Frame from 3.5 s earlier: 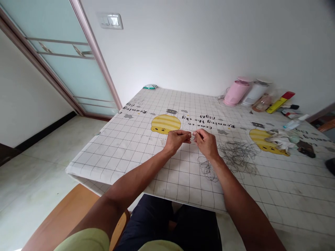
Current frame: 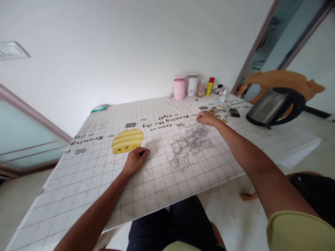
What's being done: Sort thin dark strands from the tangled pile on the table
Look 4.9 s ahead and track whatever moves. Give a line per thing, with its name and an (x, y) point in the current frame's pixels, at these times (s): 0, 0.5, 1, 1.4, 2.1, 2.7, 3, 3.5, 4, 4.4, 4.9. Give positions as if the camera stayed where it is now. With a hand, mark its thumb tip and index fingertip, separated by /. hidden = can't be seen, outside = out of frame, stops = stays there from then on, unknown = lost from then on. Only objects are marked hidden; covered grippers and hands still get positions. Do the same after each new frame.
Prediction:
thin dark strand: (149, 151) (149, 151) (149, 150) (145, 146) (139, 137) (148, 140) (146, 141) (147, 143) (146, 143) (148, 144) (152, 145)
left hand: (147, 152)/(149, 153) (147, 152)/(149, 153) (147, 152)/(149, 153) (146, 147)/(148, 148) (134, 132)/(138, 135) (149, 142)/(149, 147) (147, 141)/(147, 147) (147, 147)/(146, 152) (145, 146)/(147, 151) (145, 149)/(149, 155) (148, 153)/(150, 158)
right hand: (197, 121)/(197, 121) (206, 123)/(206, 121) (207, 110)/(205, 111) (190, 103)/(194, 105) (138, 138)/(141, 140) (147, 132)/(147, 136) (147, 130)/(149, 135) (147, 133)/(148, 137) (148, 132)/(149, 138) (149, 134)/(151, 140) (152, 135)/(157, 140)

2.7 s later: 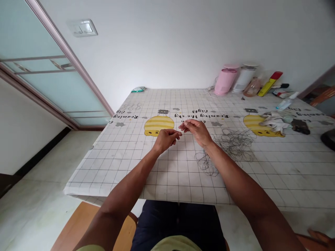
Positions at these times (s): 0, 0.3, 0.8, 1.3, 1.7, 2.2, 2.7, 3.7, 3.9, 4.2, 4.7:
thin dark strand: (181, 131) (179, 131) (181, 134) (179, 134) (181, 135) (185, 137) (184, 122) (178, 128) stops
left hand: (182, 133)/(180, 138) (181, 131)/(178, 137) (180, 137)/(177, 143) (178, 137)/(178, 141) (178, 139)/(179, 146) (180, 144)/(180, 149) (172, 124)/(175, 123) (175, 127)/(177, 128) (176, 128)/(177, 128) stops
right hand: (184, 122)/(181, 126) (185, 121)/(183, 126) (184, 123)/(182, 128) (185, 123)/(183, 129) (185, 125)/(185, 131) (187, 127)/(191, 134) (193, 117)/(191, 123) (180, 126)/(180, 128) (180, 128)/(179, 126) stops

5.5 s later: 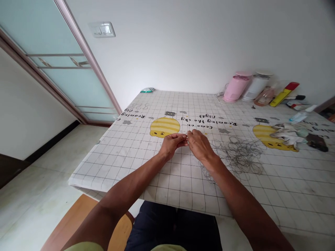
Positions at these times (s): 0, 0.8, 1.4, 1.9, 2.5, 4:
thin dark strand: (187, 137) (186, 134) (181, 136) (182, 136) (182, 136) (179, 135)
left hand: (187, 135)/(187, 136) (185, 133)/(184, 136) (180, 134)/(182, 136) (181, 135)/(183, 138) (180, 135)/(182, 137) (179, 127)/(177, 135)
right hand: (191, 138)/(188, 139) (188, 133)/(185, 136) (185, 131)/(183, 137) (184, 135)/(182, 136) (182, 135)/(184, 136) (177, 138)/(181, 143)

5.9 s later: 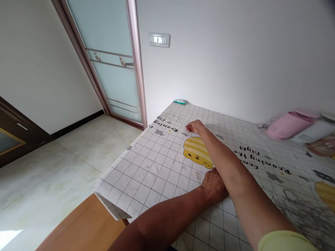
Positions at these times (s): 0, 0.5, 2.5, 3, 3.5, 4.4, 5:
thin dark strand: hidden hidden outside (260, 175) (235, 170) (240, 172) (235, 172)
left hand: (230, 185)/(231, 173) (228, 189)/(229, 174) (224, 174)/(224, 174) (253, 194)/(247, 171) (237, 171)/(233, 173) (241, 173)/(231, 174) (234, 167)/(231, 167)
right hand: (185, 121)/(186, 123) (185, 121)/(186, 124) outside (268, 168)/(269, 171) (242, 165)/(240, 167) (261, 168)/(254, 169) (237, 172)/(234, 177)

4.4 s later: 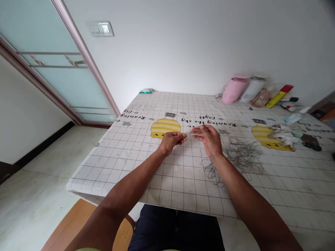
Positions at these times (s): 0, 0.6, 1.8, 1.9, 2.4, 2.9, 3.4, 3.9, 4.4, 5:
left hand: (188, 134)/(185, 138) (183, 131)/(185, 133) (185, 137)/(186, 135) (185, 137)/(187, 137) (183, 133)/(184, 135) (185, 134)/(185, 137) (186, 140)/(187, 141) (178, 126)/(181, 130) (186, 130)/(188, 131) (184, 129)/(186, 133)
right hand: (200, 125)/(199, 129) (187, 135)/(188, 140) (187, 137)/(188, 142) (187, 138)/(188, 143) (187, 135)/(187, 140) (192, 132)/(187, 133) (194, 141)/(191, 140) (195, 133)/(192, 131) (189, 135)/(186, 130) (194, 132)/(188, 135)

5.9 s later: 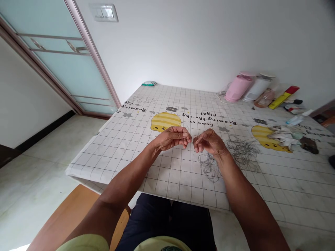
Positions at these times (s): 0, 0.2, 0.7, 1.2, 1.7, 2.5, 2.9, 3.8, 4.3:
thin dark strand: (192, 138) (190, 127) (189, 131) (190, 128) (189, 130) (189, 127) (187, 129) stops
left hand: (188, 133)/(187, 138) (183, 124)/(183, 128) (187, 129)/(186, 133) (189, 130)/(188, 132) (189, 131)/(189, 133) (187, 128)/(187, 127) (186, 127)/(184, 129) (188, 129)/(185, 132) (185, 129)/(184, 131)
right hand: (202, 134)/(196, 142) (201, 124)/(193, 127) (192, 128)/(189, 125) (194, 129)/(189, 124) (194, 133)/(186, 130) (192, 129)/(188, 125) (190, 126)/(188, 135) (188, 130)/(189, 140) (190, 127)/(189, 135)

